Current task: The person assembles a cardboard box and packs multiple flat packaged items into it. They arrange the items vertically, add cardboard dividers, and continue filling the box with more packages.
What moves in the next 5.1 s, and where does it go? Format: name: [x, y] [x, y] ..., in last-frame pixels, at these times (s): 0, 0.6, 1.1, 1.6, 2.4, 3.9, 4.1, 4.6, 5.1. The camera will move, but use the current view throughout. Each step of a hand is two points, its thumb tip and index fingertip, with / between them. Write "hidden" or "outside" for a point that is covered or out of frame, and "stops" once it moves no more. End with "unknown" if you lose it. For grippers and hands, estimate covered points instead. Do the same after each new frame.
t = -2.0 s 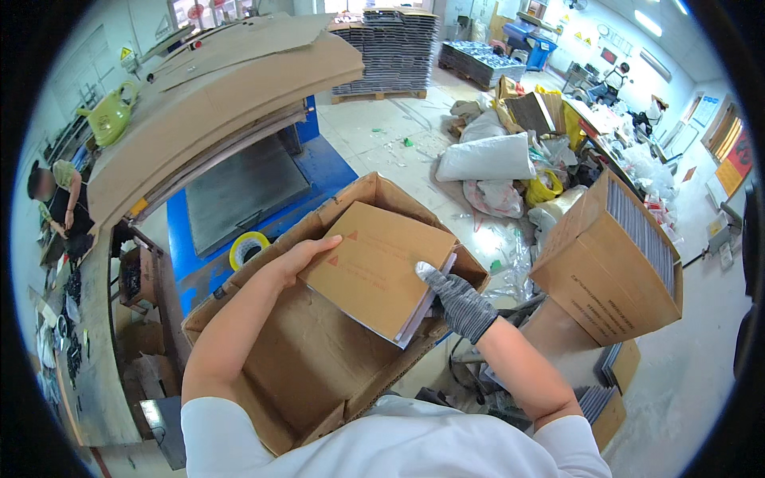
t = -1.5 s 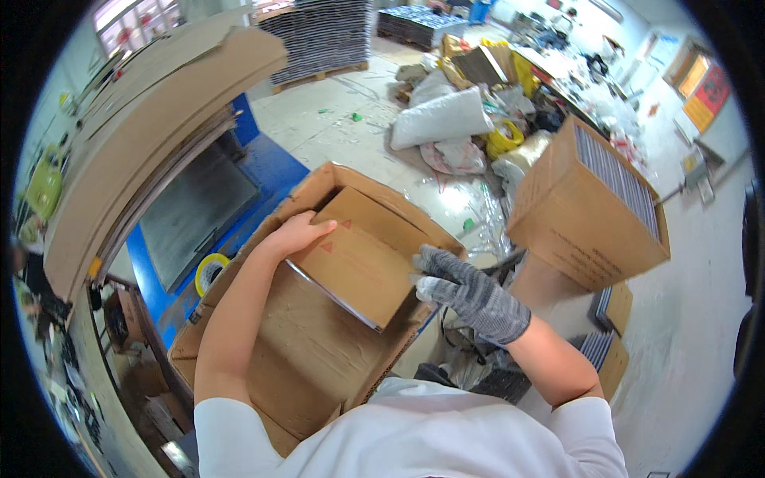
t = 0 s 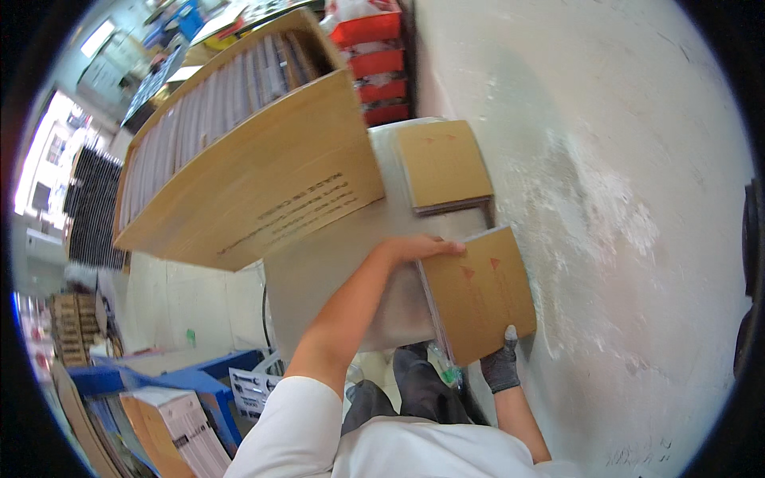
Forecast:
stack of brown-backed flat packages: [478, 295] [357, 368] outside [187, 473] stops
stack of brown-backed flat packages: [442, 165] [442, 165] [442, 165] [442, 165] [442, 165] [442, 165] [442, 251] [365, 405] outside
left hand: [464, 250]/[453, 255] [307, 386]/[302, 363] outside [173, 468]/[184, 460] [176, 473]/[174, 464] [230, 434]/[228, 422] [274, 419]/[279, 408] [306, 437]/[328, 413] outside
right hand: [514, 330]/[497, 315] [415, 353]/[393, 344] outside/[178, 465] [202, 477]/[206, 467] [204, 419]/[210, 417] [392, 237]/[394, 231] [403, 293]/[403, 281] [391, 434]/[388, 409] outside

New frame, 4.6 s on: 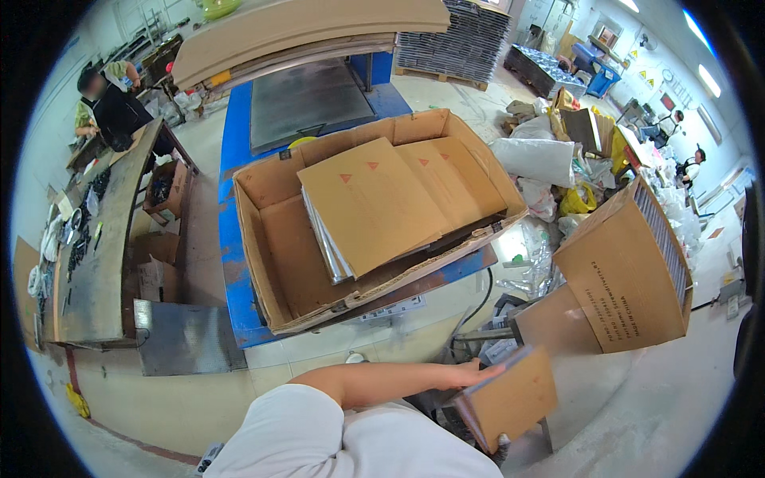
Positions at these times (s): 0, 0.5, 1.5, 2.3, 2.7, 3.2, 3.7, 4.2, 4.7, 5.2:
stack of brown-backed flat packages: [508, 397] [392, 231] [253, 243] [260, 218] [264, 237] [264, 240] [265, 242] [264, 235] [258, 241] [272, 249]
single brown-backed flat package: hidden hidden [368, 197] [282, 210] [288, 221] [288, 218] [310, 184] [354, 214] [375, 199] [375, 199]
single brown-backed flat package: hidden hidden hidden hidden hidden hidden hidden [285, 230] [311, 214] [316, 207]
left hand: [502, 369]/[477, 368] [346, 262]/[338, 223] [281, 250]/[257, 207] [259, 233]/[246, 210] [273, 232]/[256, 197] [282, 224]/[272, 192] [266, 220]/[257, 191] [273, 217]/[261, 186] [307, 210]/[296, 181] [273, 225]/[250, 183]
right hand: [516, 428]/[513, 414] [476, 304]/[492, 238] [393, 205]/[430, 176] [277, 267]/[280, 222] [315, 249]/[312, 230] [298, 261]/[303, 222] [357, 199]/[354, 167] [364, 263]/[367, 213] [329, 235]/[329, 195] [313, 227]/[318, 186]

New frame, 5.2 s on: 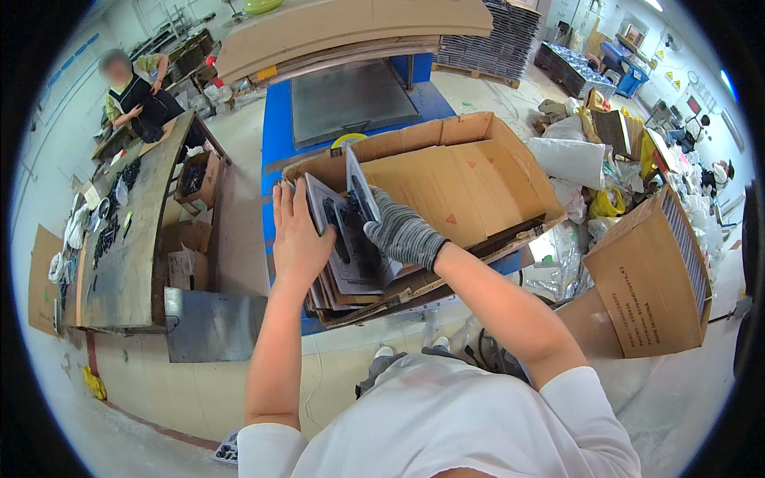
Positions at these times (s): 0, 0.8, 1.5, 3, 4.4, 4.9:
worn open cardboard box: [416, 217] [416, 217] [401, 223] [423, 171] stops
stack of brown-backed flat packages: [332, 249] [327, 241] [338, 213] stops
single brown-backed flat package: [365, 206] [422, 203] stops
left hand: [323, 223]/[301, 182] [316, 208]/[296, 185] [290, 308]/[269, 296] [397, 283]/[386, 253] [673, 259]/[676, 244] [672, 239]/[672, 236]
right hand: [363, 226]/[367, 186] [329, 262]/[337, 227] [525, 201]/[530, 211] [621, 247]/[616, 243] [694, 320]/[700, 312] [696, 315]/[701, 306]

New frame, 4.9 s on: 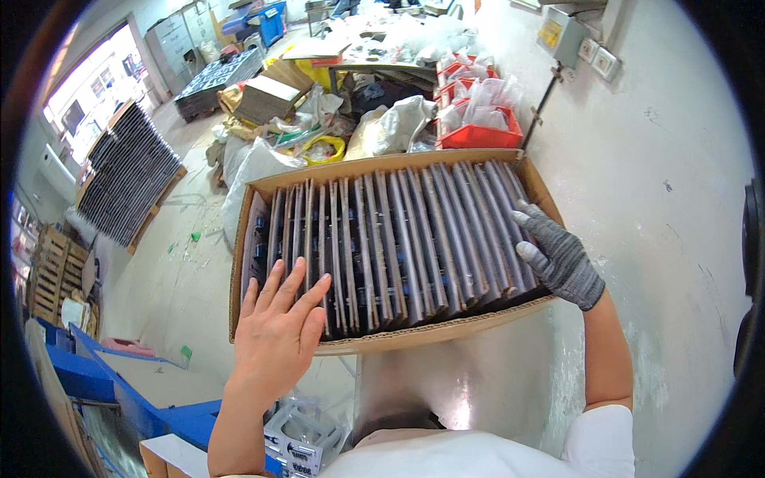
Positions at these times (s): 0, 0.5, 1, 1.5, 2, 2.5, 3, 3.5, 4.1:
large printed carton of packages: [394, 253] [407, 256] [410, 252] [399, 287] [394, 285] [333, 376] stops
left hand: [317, 310]/[322, 282] [266, 299]/[258, 271] [246, 278]/[246, 261] [258, 266]/[260, 253] [222, 291]/[215, 272] [525, 304]/[526, 282] [508, 308]/[516, 294] [507, 306]/[519, 295] [506, 301]/[517, 292]
right hand: [524, 247]/[520, 214] [555, 219]/[553, 197] [546, 233]/[542, 229] [575, 228]/[576, 213] [547, 232]/[542, 214] [517, 240]/[537, 222] [518, 249]/[536, 224] [518, 250]/[537, 223] [511, 255]/[533, 206]

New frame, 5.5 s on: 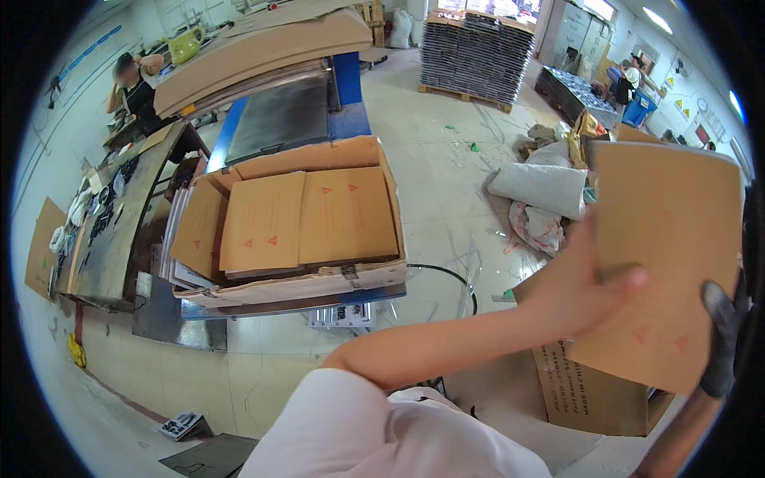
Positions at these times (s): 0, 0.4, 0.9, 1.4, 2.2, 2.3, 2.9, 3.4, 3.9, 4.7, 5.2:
stack of brown-backed flat packages: [263, 223] [263, 223] [263, 223] [263, 223] [263, 223] [263, 223] [263, 223] [276, 225] [277, 235] [280, 232] [267, 223]
stack of brown-backed flat packages: [191, 233] [191, 233] [191, 233] [189, 235] [195, 225] [186, 220] [171, 246] stops
small stack of brown-backed flat packages: [657, 265] [361, 185] [331, 200] [257, 206] [198, 223] stops
left hand: [641, 282]/[612, 203] [320, 184]/[310, 160] [287, 194]/[296, 191] [182, 254]/[176, 235] [199, 265]/[204, 257] [190, 264]/[192, 257] [187, 220]/[186, 219] [261, 220]/[269, 181] [289, 179]/[283, 189] [309, 176]/[309, 202] [291, 160]/[293, 186]
right hand: [708, 289]/[734, 228] [410, 164]/[430, 130] [349, 180]/[364, 157] [260, 177]/[282, 157] [181, 216]/[192, 170] [179, 218]/[199, 174] [309, 227]/[334, 212] [313, 259]/[312, 264] [274, 253]/[278, 275] [282, 247]/[286, 259] [255, 256]/[274, 262]

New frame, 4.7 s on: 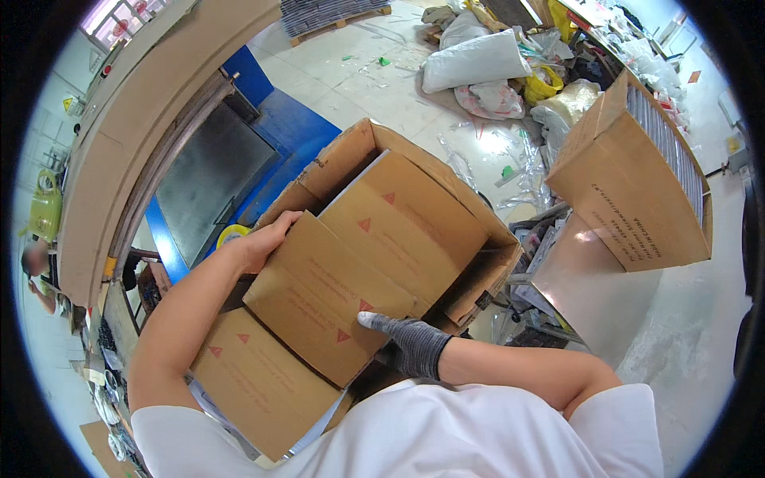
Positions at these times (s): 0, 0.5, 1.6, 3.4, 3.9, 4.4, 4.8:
stack of brown-backed flat packages: [404, 227] [404, 227] [404, 227] [393, 239] [402, 247] [390, 250] [343, 293]
stack of brown-backed flat packages: [329, 296] [316, 305] [297, 314] hidden hidden hidden hidden
left hand: [303, 211]/[321, 235] [272, 209]/[295, 234] [223, 286]/[215, 275] [366, 193]/[346, 193] [366, 221]/[364, 222] [350, 249]/[353, 199] [304, 264]/[325, 223]
right hand: [360, 316]/[363, 319] [356, 357]/[359, 334] [298, 243]/[307, 239] [439, 243]/[453, 235] [431, 243]/[447, 211] [420, 243]/[422, 196] [385, 299]/[394, 251]

